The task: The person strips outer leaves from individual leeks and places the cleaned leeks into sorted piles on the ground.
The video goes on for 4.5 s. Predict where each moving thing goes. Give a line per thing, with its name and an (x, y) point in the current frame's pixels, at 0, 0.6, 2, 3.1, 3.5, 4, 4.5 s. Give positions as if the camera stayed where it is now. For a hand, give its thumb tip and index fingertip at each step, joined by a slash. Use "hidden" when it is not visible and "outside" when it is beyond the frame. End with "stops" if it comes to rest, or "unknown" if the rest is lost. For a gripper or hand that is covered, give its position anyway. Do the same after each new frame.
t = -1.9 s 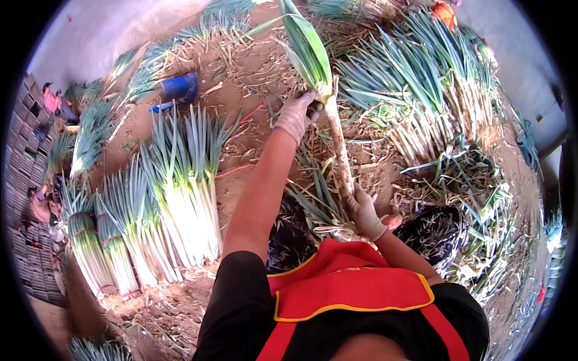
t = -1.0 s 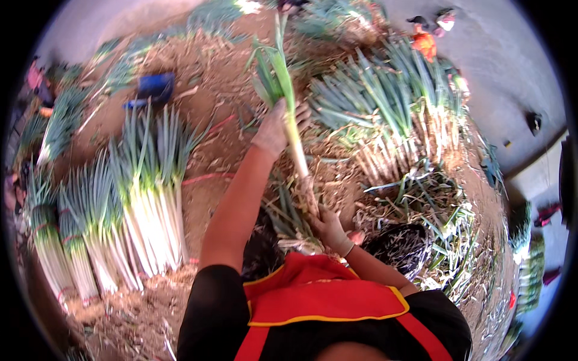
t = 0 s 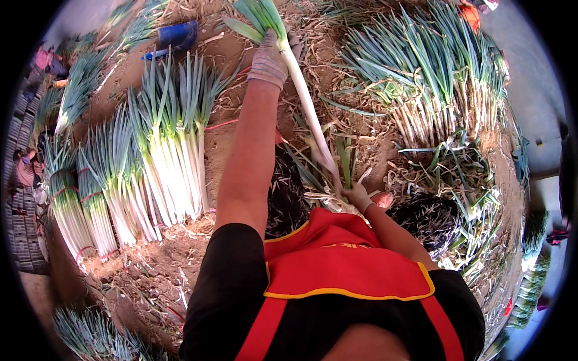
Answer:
long leek: (301, 88) (338, 60) (335, 82) (332, 87) (333, 88) (334, 97) (295, 97)
left hand: (268, 31)/(285, 32) (348, 61)/(350, 73) (326, 49)/(336, 50) (309, 38)/(335, 42) (308, 36)/(335, 42) (311, 39)/(343, 46) (260, 29)/(277, 31)
right hand: (340, 190)/(344, 185) (357, 125)/(348, 125) (346, 95)/(351, 86) (332, 93)/(324, 95) (335, 102)/(327, 98) (333, 105)/(319, 109) (330, 193)/(331, 192)

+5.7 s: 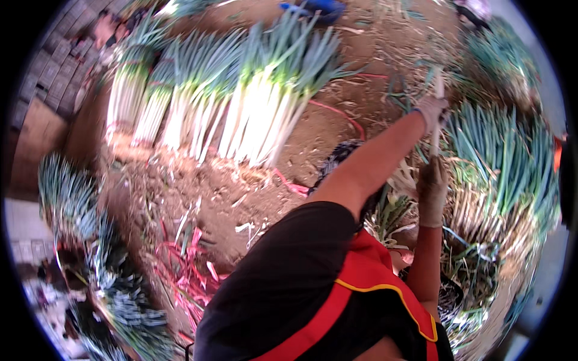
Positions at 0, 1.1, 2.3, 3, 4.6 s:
long leek: (437, 122) (240, 97) (233, 105) hidden hidden
bunch of stripped leek leaves: (390, 217) hidden hidden (373, 208) (449, 235)
left hand: (443, 107)/(439, 102) (237, 117)/(235, 110) (219, 154)/(208, 151) (248, 181)/(247, 177) (337, 148)/(336, 149)
right hand: (425, 166)/(428, 156) (376, 236)/(377, 237) (371, 254)/(374, 252) (336, 252)/(341, 246) (439, 264)/(453, 249)

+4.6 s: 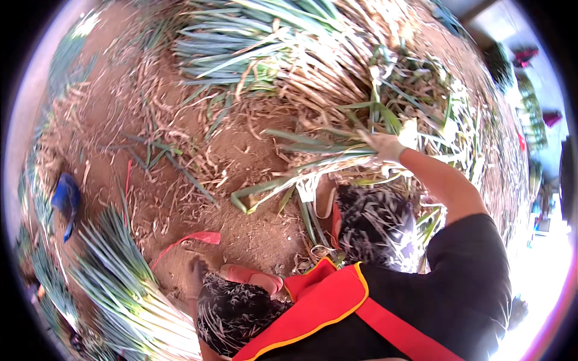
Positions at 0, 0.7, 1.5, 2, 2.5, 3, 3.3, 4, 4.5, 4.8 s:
bunch of unpeeled leeks: hidden (298, 75) (292, 81) (259, 134) (248, 150) stops
small bunch of unpeeled leeks: hidden hidden hidden hidden (342, 56) (301, 79) (269, 106) stops
long curved leek: hidden hidden hidden hidden hidden hidden (324, 63) (342, 44) (255, 137) (255, 137)
left hand: (199, 263)/(201, 258) (264, 198)/(254, 196) (269, 197)/(257, 195) (268, 197)/(254, 193) (267, 196)/(255, 193) (267, 196)/(254, 194) (267, 198)/(254, 195) (267, 199)/(254, 194) (265, 198)/(250, 192) (262, 200)/(250, 195)
right hand: (371, 161)/(361, 131) (319, 94)/(326, 73) (302, 89)/(310, 72) (263, 150)/(264, 133) (331, 67)/(340, 52) (310, 88)/(318, 85) (310, 73)/(317, 62) (338, 50)/(344, 39) (352, 89)/(351, 85) (413, 150)/(413, 151)

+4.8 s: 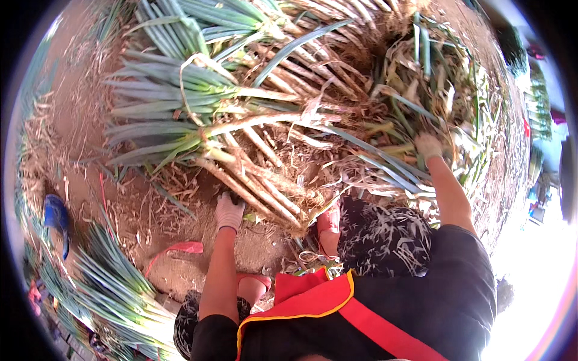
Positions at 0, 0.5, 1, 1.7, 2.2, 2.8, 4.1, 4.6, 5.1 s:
long curved leek: (230, 126) (232, 122) (194, 130) (158, 190) (135, 201) (123, 186) (141, 192) (144, 214) (132, 216)
left hand: (244, 201)/(230, 195) (247, 200)/(234, 194) (190, 170)/(197, 166) (108, 297)/(109, 286) (87, 286)/(86, 277) (113, 247)/(114, 242) (112, 337)/(106, 320) (117, 348)/(107, 330) outside/(100, 351)
right hand: (420, 141)/(420, 140) (339, 120)/(344, 112) (254, 181)/(257, 155) (137, 319)/(131, 303) (265, 282)/(260, 267) (198, 342)/(201, 325) (145, 288)/(150, 274) (156, 333)/(156, 327) (213, 285)/(214, 286)

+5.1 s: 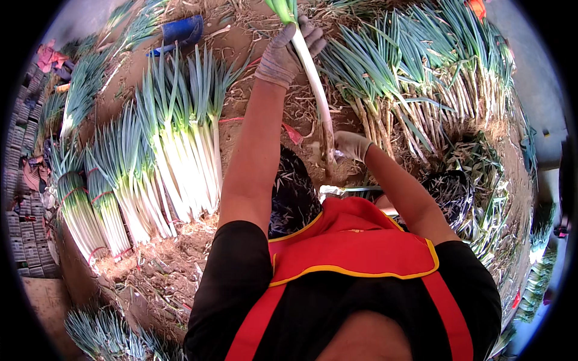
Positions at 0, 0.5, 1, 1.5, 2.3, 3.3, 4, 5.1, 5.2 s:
long curved leek: (312, 72) (304, 81) (296, 43) (293, 63) (107, 174) hidden hidden hidden hidden
thick leek: hidden hidden hidden hidden hidden (379, 135) (334, 85) (319, 79) (326, 76)
left hand: (290, 28)/(304, 21) (258, 23)/(264, 16) (298, 27)/(299, 28) (288, 38)/(288, 39) (102, 157)/(97, 169) (330, 72)/(323, 65) (323, 54)/(325, 55) (300, 43)/(298, 37) (307, 42)/(306, 35)
right hand: (323, 142)/(318, 146) (360, 175)/(364, 172) (349, 113)/(325, 121) (338, 126)/(328, 126) (341, 183)/(340, 185) (379, 161)/(384, 157) (341, 152)/(343, 150) (351, 126)/(339, 133) (350, 129)/(341, 134)

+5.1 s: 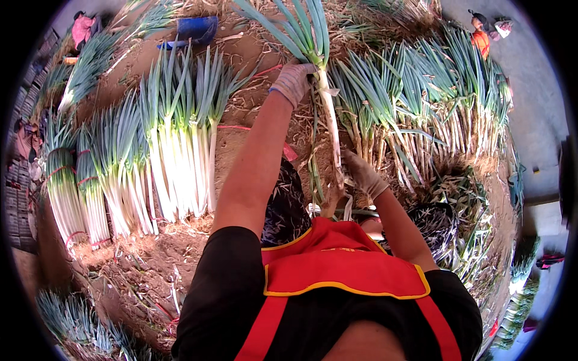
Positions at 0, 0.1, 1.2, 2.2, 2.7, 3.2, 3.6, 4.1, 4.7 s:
thick leek: (326, 101) (333, 99) (339, 88) (333, 98) (310, 96) (303, 104) (313, 63) (303, 75) (322, 57)
left hand: (314, 64)/(314, 58) (321, 64)/(321, 57) (319, 48)/(334, 56) (328, 56)/(333, 60) (291, 43)/(299, 46) (267, 45)/(277, 47) (321, 56)/(320, 58) (305, 51)/(304, 56) (334, 64)/(331, 64)
right hand: (349, 150)/(335, 155) (347, 152)/(337, 157) (364, 144)/(347, 168) (331, 99)/(333, 98) (325, 155)/(322, 157) (342, 188)/(342, 180) (343, 138)/(335, 136) (326, 192)/(329, 181) (322, 163)/(323, 158)

